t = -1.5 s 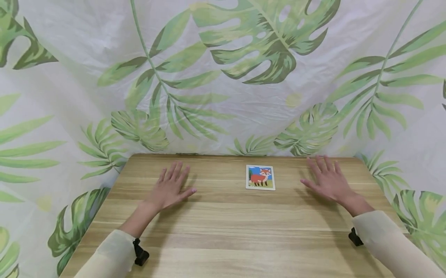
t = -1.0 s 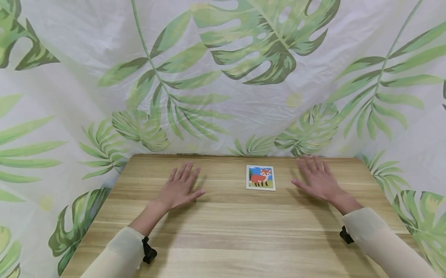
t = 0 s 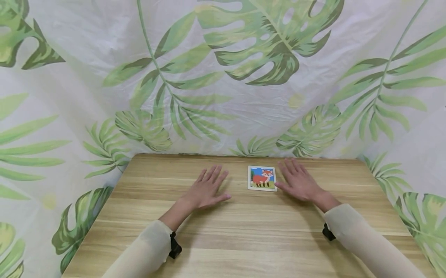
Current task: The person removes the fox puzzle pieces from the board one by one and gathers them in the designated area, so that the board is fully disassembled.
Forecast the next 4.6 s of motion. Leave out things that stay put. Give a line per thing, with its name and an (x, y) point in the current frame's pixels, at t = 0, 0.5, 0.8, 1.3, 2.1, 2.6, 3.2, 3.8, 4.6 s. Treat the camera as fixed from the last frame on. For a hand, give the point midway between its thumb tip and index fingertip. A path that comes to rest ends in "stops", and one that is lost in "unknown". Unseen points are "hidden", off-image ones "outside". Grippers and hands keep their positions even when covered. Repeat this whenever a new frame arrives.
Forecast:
right hand: (270, 172) (264, 171) (261, 170) (255, 168) (252, 167) (248, 168) (247, 170) stops

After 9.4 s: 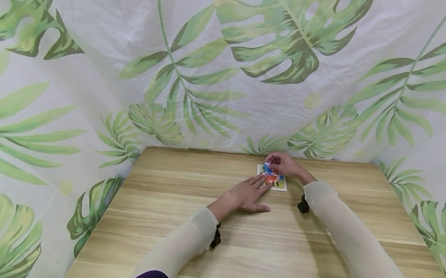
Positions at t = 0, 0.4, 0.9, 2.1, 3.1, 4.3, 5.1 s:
blue and green corner puzzle piece: (268, 168) (271, 168) (282, 167) (303, 174) stops
right hand: (258, 164) (263, 164) (274, 164) (293, 171) (291, 172) (279, 167) (266, 167)

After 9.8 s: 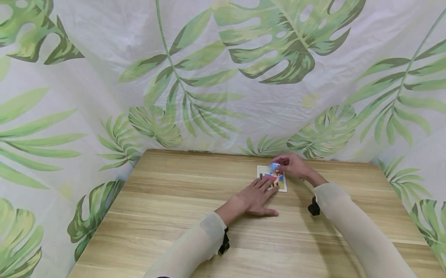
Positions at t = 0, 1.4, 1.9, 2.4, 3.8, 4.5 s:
blue sky puzzle piece: (275, 167) (310, 171) (315, 175) (314, 176) (312, 176) hidden
right hand: (265, 165) (300, 171) (305, 175) (304, 175) (303, 174) (285, 168)

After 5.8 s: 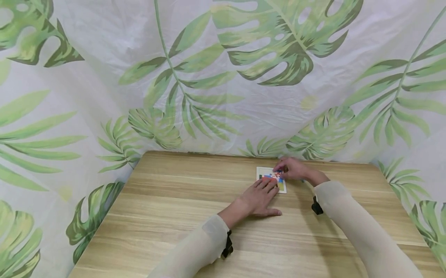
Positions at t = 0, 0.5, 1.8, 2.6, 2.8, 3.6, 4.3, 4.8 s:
fox head puzzle piece: (277, 174) (278, 173) (278, 173) (277, 172) (277, 172) (289, 170) (312, 173) (323, 176)
right hand: (268, 174) (268, 174) (268, 174) (267, 171) (267, 171) (278, 168) (300, 170) (312, 173)

